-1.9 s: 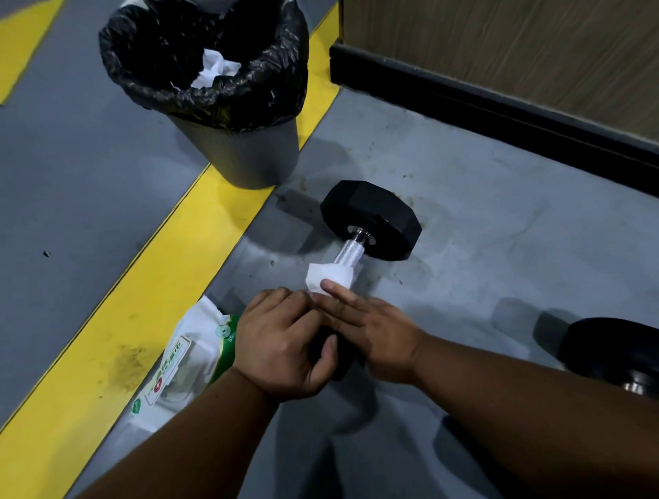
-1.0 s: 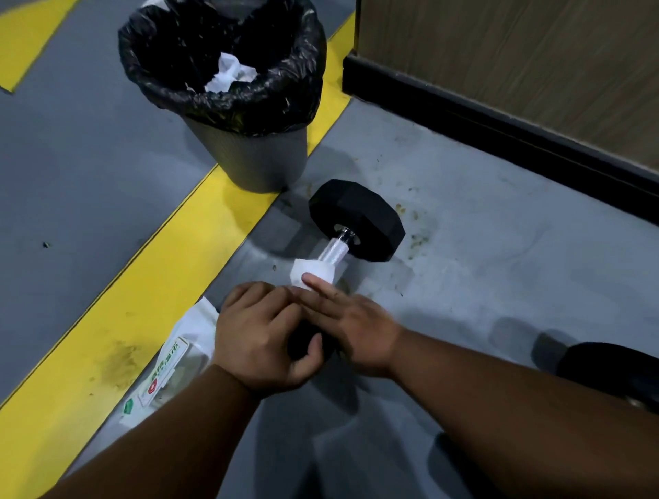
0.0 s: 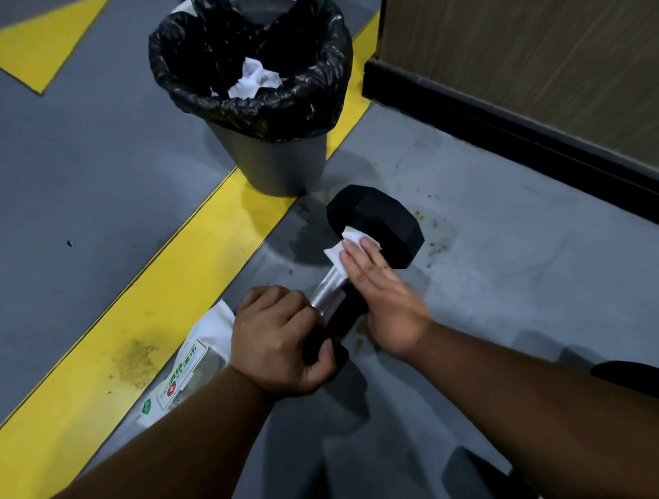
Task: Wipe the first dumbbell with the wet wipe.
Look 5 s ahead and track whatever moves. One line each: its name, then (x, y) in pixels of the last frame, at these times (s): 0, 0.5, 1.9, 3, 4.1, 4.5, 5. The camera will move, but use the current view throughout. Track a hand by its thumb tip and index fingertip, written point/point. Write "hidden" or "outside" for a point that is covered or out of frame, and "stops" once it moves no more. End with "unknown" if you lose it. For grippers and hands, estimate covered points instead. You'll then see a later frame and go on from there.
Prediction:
white wet wipe: (350, 249) (338, 270) (352, 248) (347, 247) (335, 267) (347, 250) (343, 244)
right hand: (374, 308)/(343, 249) (356, 339)/(315, 286) (377, 315)/(340, 254) (379, 303)/(344, 242) (365, 311)/(320, 264) (372, 303)/(328, 251) (372, 306)/(334, 244)

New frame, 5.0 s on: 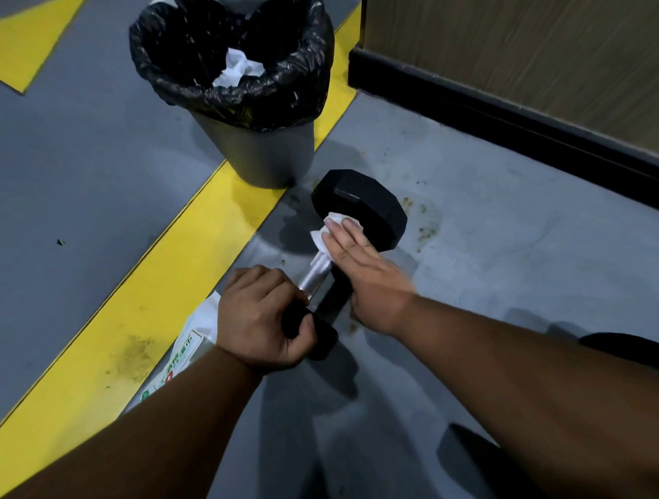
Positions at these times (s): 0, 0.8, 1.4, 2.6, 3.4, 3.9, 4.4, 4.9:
black faceted dumbbell: (322, 262) (307, 251) (305, 247) (306, 246) (276, 234) (270, 235) (269, 235) (265, 236)
white wet wipe: (333, 231) (316, 223) (297, 253) (302, 249) (273, 239) (288, 222) (298, 209) (287, 224)
left hand: (308, 307)/(297, 304) (255, 271)/(266, 279) (303, 305)/(290, 302) (299, 303)/(289, 300) (247, 267)/(246, 271) (282, 284)/(266, 287) (271, 283)/(264, 284) (272, 281)/(263, 281)
right hand: (364, 291)/(323, 231) (354, 268)/(300, 220) (313, 309)/(267, 278) (335, 301)/(284, 264) (310, 294)/(248, 257) (319, 264)/(270, 218) (330, 262)/(288, 206) (311, 291)/(261, 246)

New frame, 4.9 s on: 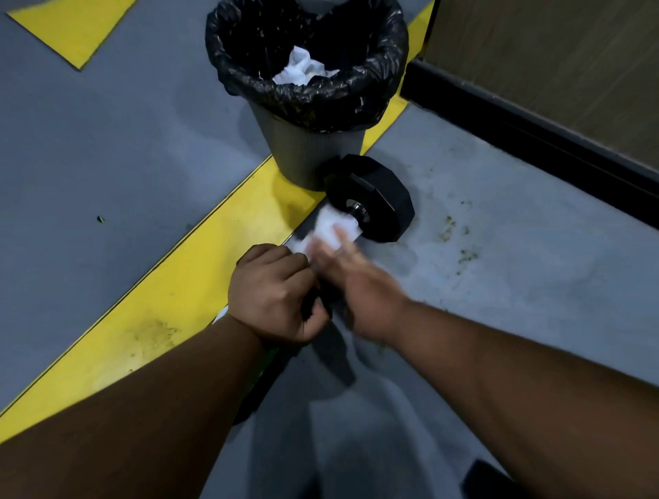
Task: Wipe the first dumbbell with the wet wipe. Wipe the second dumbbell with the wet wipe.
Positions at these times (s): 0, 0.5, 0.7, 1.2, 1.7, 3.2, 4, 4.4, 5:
white wet wipe: (332, 229) (315, 244) (341, 213) (334, 210) (338, 213) outside outside (658, 472) outside
left hand: (315, 287)/(305, 286) (313, 285)/(303, 286) (311, 288)/(305, 288) (297, 281)/(294, 280) (313, 291)/(303, 291) outside outside outside outside/(591, 485)
right hand: (345, 301)/(303, 249) (335, 309)/(289, 268) (367, 266)/(336, 205) (352, 268)/(312, 214) (354, 250)/(320, 215) outside outside/(634, 475) outside/(646, 471) outside

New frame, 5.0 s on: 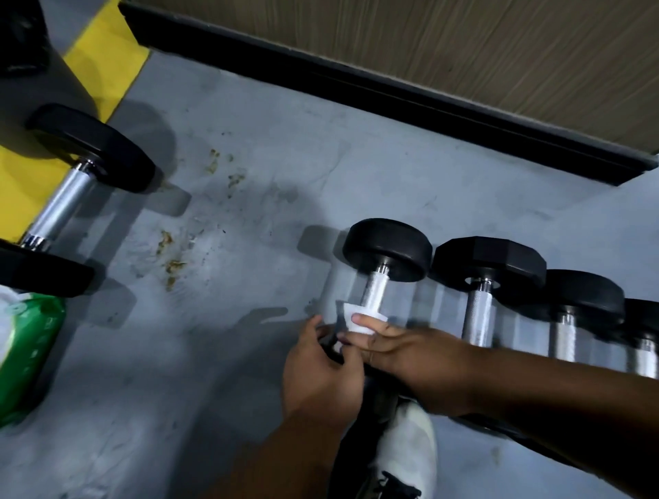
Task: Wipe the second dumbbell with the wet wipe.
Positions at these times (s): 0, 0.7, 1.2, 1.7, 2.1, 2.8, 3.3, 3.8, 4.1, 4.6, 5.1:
small round black dumbbell: (371, 307) (380, 307) (378, 309) (373, 312) (366, 311) (361, 307) (359, 306) (357, 305) stops
white wet wipe: (361, 322) (369, 326) (370, 323) (373, 289) (365, 287) (361, 284) (358, 286) (352, 318) (352, 303) (348, 317) (355, 282)
left hand: (346, 345)/(324, 312) (367, 356)/(351, 322) (363, 352)/(357, 335) (354, 350)/(351, 361) (338, 345)/(337, 348) (326, 343)/(327, 353) (324, 341)/(322, 356) (320, 339)/(319, 354) (321, 337)/(319, 353) stops
right hand: (402, 362)/(338, 333) (390, 381)/(336, 345) (410, 339)/(349, 304) (418, 335)/(356, 291) (412, 324)/(348, 286) (409, 325)/(346, 284) (407, 333)/(341, 292) (402, 359)/(328, 327) (403, 346)/(334, 309) (397, 350)/(329, 316) (402, 312)/(342, 278)

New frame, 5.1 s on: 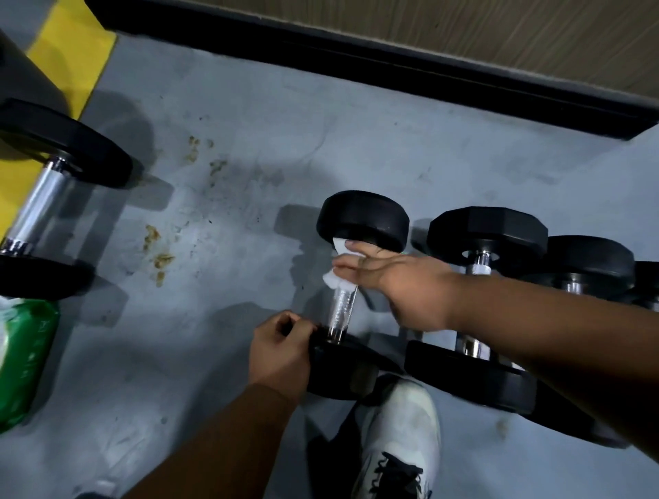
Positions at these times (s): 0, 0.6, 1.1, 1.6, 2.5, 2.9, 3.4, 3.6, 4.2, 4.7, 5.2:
small round black dumbbell: (345, 290) (345, 286) (345, 288) (344, 288) (340, 288) (337, 287) (335, 287) (335, 287) (339, 286) (331, 283) (328, 282)
white wet wipe: (345, 264) (332, 309) (339, 274) (333, 305) (340, 264) (335, 261) (328, 292) (331, 268) (328, 296) (325, 278) (325, 270)
left hand: (312, 324)/(311, 334) (311, 321)/(307, 335) (309, 322)/(310, 333) (307, 322)/(309, 334) (303, 322)/(310, 330) (304, 323)/(309, 328) (298, 322)/(305, 327) (297, 321)/(304, 325) (353, 354)/(344, 348) (335, 351)/(326, 344) (330, 350)/(321, 341)
right hand: (396, 291)/(331, 261) (376, 342)/(328, 323) (371, 301)/(331, 284) (377, 342)/(309, 317) (394, 300)/(322, 268) (392, 295)/(323, 265) (379, 320)/(309, 297) (385, 302)/(315, 279) (370, 341)/(310, 319) (380, 302)/(310, 275) (377, 316)/(307, 280)

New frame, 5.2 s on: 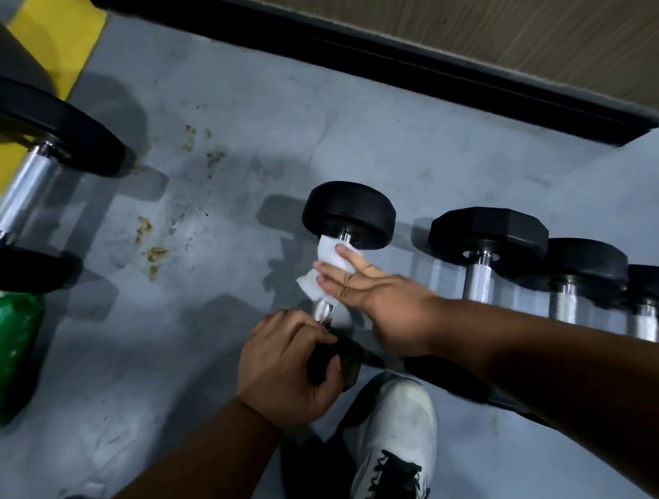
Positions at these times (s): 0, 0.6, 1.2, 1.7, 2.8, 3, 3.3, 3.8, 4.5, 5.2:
small round black dumbbell: (333, 280) (329, 277) (327, 277) (324, 276) (316, 275) (313, 277) (314, 274) (309, 274) (305, 273) (301, 271)
white wet wipe: (328, 268) (319, 293) (318, 286) (316, 289) (307, 289) (311, 252) (302, 293) (306, 260) (295, 282) (293, 291)
left hand: (335, 348)/(325, 340) (326, 345)/(320, 335) (321, 343)/(313, 334) (315, 342)/(311, 332) (290, 335)/(284, 326) (289, 334)/(286, 322) (286, 331)/(282, 321) (278, 327)/(276, 318) (267, 322)/(267, 316) (261, 321)/(262, 313)
right hand: (380, 314)/(310, 277) (373, 321)/(303, 298) (368, 326)/(300, 293) (364, 330)/(296, 299) (348, 337)/(286, 311) (361, 282)/(303, 252) (354, 316)/(292, 290) (357, 294)/(295, 258) (354, 301)/(287, 275) (349, 324)/(279, 303)

